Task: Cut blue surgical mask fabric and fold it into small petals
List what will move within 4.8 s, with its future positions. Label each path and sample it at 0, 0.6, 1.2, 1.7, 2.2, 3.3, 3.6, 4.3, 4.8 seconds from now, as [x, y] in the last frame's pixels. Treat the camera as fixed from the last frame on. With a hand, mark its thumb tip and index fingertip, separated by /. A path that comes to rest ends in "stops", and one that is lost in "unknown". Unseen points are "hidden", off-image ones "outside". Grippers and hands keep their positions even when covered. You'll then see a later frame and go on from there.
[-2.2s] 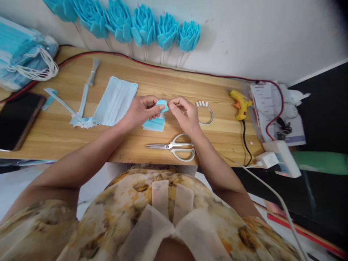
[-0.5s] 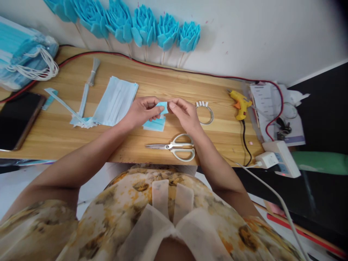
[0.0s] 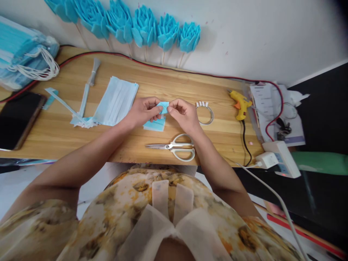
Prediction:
small white tape piece: [207, 104] [207, 104] [207, 104] [208, 104] [215, 96] [161, 108] [162, 109] [163, 109] hidden
right hand: [167, 108]/[170, 111] [165, 108]/[165, 111] [211, 102]/[207, 106] [208, 104]/[206, 105] [215, 94]/[213, 99] [164, 109]/[164, 110] [164, 108]/[165, 109] [165, 110]/[167, 112] [163, 110]/[169, 103]

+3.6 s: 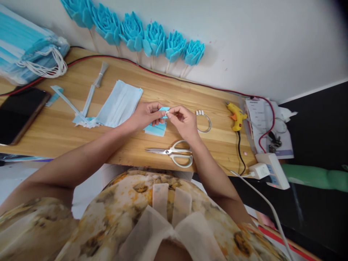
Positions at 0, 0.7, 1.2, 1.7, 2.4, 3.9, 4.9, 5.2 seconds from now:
left hand: [172, 114]/[164, 115] [171, 116]/[164, 117] [169, 117]/[163, 119] [167, 111]/[161, 116] [167, 116]/[160, 118] [165, 112]/[160, 115] [167, 115]/[160, 117] [167, 115]/[161, 118]
right hand: [166, 114]/[167, 115] [167, 116]/[168, 118] [165, 116]/[171, 109] [167, 117]/[170, 119] [170, 113]/[171, 118] [202, 109]/[196, 109] [204, 110]/[201, 112] [200, 112]/[199, 112]

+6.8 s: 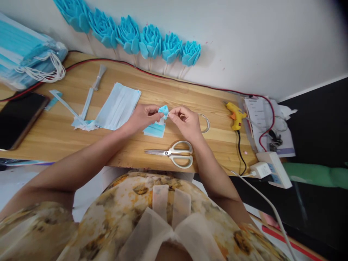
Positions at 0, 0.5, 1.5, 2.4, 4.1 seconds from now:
small blue mask-fabric petal: [164, 110] [163, 112] [162, 110] [168, 113] [138, 81]
left hand: [165, 115]/[159, 120] [165, 116]/[158, 121] [166, 115]/[160, 116] [165, 115]/[161, 117] [131, 80]/[137, 80]
right hand: [169, 114]/[170, 117] [167, 115]/[168, 118] [168, 112]/[171, 104] [175, 109]/[172, 115] [170, 113]/[164, 113]

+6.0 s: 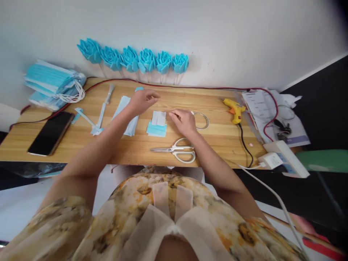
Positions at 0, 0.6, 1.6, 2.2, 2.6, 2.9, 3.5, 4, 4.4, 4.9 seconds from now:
white and blue mask-fabric rectangle: [159, 118] [157, 119] [153, 105] [155, 104] [157, 107] [158, 108] [159, 109] [159, 108] [159, 108] [161, 104]
left hand: [156, 99]/[158, 98] [159, 105]/[160, 102] [161, 107]/[160, 102] [160, 109]/[160, 97] [161, 112]/[162, 100] [163, 113]/[164, 103] [164, 116]/[166, 105] [166, 117]/[168, 104] [165, 117]/[166, 99] [163, 108]/[158, 90]
right hand: [170, 113]/[168, 117] [162, 114]/[162, 115] [169, 108]/[164, 98] [164, 111]/[162, 107] [168, 112]/[167, 111] [168, 112]/[168, 113] [168, 112]/[170, 111] [167, 111]/[168, 105] [167, 112]/[167, 110] [167, 113]/[171, 115]

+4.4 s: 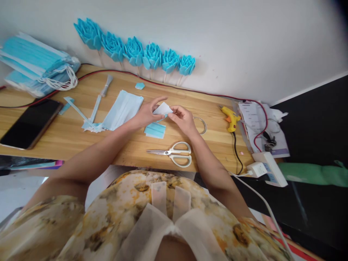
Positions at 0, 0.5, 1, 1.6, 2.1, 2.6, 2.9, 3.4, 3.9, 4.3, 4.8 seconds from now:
white and blue mask-fabric rectangle: [164, 110] [166, 106] [166, 105] [168, 107] [168, 107] [169, 107] [169, 107] [170, 107] [169, 105] [169, 106] [170, 109]
left hand: [166, 118]/[167, 99] [165, 109]/[161, 89] [168, 107]/[161, 115] [168, 105]/[162, 115] [167, 105]/[161, 115] [167, 106]/[162, 114] [167, 105]/[163, 114] [167, 106]/[164, 115] [166, 106]/[163, 114] [164, 99]/[163, 112] [167, 105]/[161, 114]
right hand: [168, 114]/[168, 111] [168, 115]/[171, 117] [169, 112]/[173, 117] [173, 109]/[174, 117] [174, 108]/[175, 117] [175, 108]/[177, 118] [175, 107]/[177, 117] [175, 107]/[178, 117] [176, 107]/[175, 115] [171, 111]/[171, 108] [171, 109]/[173, 116]

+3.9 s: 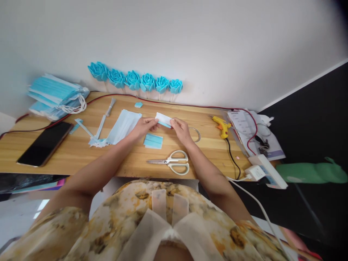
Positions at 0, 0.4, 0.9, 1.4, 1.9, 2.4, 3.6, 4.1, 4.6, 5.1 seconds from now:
white and blue mask-fabric rectangle: [164, 120] [164, 120] [165, 123] [167, 119] [163, 126] [157, 116] [159, 123] [158, 120] stops
left hand: [161, 120]/[159, 127] [158, 115]/[159, 126] [161, 119]/[158, 128] [160, 118]/[161, 123] [164, 124]/[160, 126] [157, 116]/[157, 119] [163, 122]/[162, 126] [159, 124]/[160, 117] stops
right hand: [169, 121]/[170, 127] [166, 125]/[166, 122] [166, 122]/[168, 129] [170, 119]/[171, 126] [166, 123]/[166, 119] [167, 125]/[166, 118] [165, 126]/[166, 126] [168, 125]/[167, 124] unknown

